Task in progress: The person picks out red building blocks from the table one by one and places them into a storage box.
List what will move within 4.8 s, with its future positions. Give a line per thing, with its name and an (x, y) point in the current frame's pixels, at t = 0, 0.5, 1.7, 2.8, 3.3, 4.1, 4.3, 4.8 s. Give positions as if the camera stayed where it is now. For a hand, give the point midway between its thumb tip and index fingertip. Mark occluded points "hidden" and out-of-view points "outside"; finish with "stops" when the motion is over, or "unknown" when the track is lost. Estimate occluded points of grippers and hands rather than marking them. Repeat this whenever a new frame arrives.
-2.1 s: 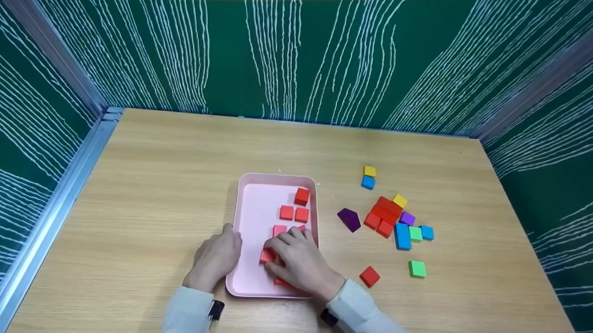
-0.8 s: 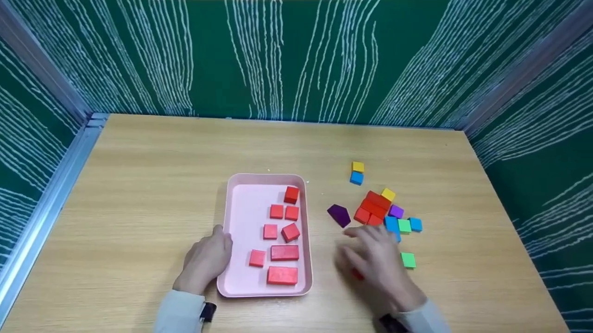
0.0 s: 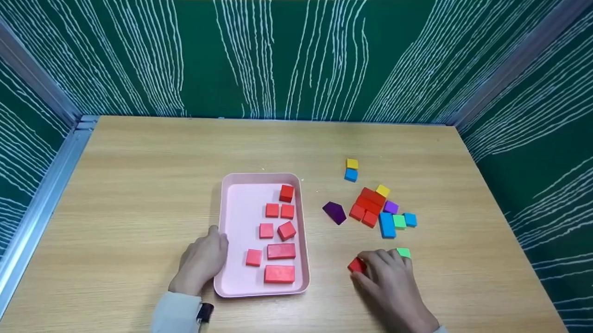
red cube block: (357, 266) (342, 259) (250, 277) (253, 281) stops
red cube block: (370, 219) (370, 219) (370, 219) hidden (370, 217) (359, 218) (334, 215) (271, 220)
right hand: (366, 264) (351, 255) (258, 274) (358, 207) (378, 214) (368, 214) (341, 211) (279, 217)

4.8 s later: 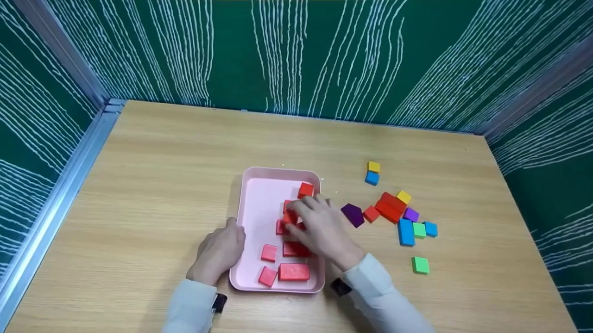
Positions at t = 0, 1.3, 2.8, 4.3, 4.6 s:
red cube block: (290, 217) (265, 225) stops
right hand: (298, 216) (272, 224) (402, 204) (400, 211) (398, 208)

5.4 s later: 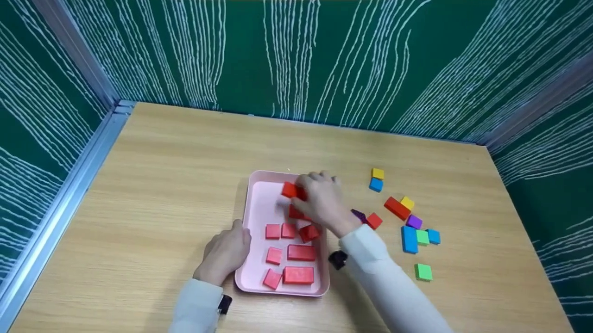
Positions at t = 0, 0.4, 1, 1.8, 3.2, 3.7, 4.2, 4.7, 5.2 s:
long red rectangular block: (293, 191) (276, 199) (273, 212) stops
long red rectangular block: (397, 208) (397, 208) (397, 208) hidden (375, 193) (301, 183) (283, 188) (280, 196) (285, 197)
right hand: (305, 192) (288, 200) (286, 210) (378, 191) (383, 196) (310, 185) (291, 190) (293, 195) (313, 188)

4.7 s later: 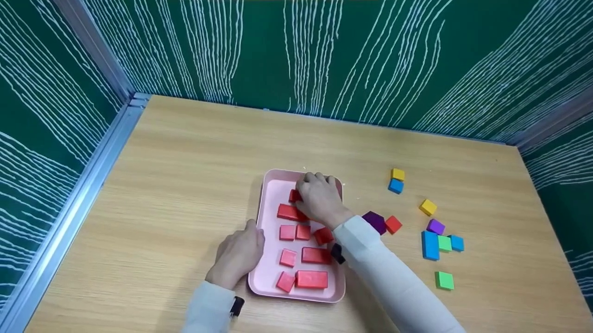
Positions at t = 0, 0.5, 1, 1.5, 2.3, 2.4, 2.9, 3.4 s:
red cube block: (393, 225) (393, 225) (393, 225) (394, 224) (393, 216) (387, 210) (312, 200) (274, 220)
right hand: (310, 195) (331, 189) (395, 201) (406, 220) (402, 217) (394, 211) (319, 200) (283, 219)

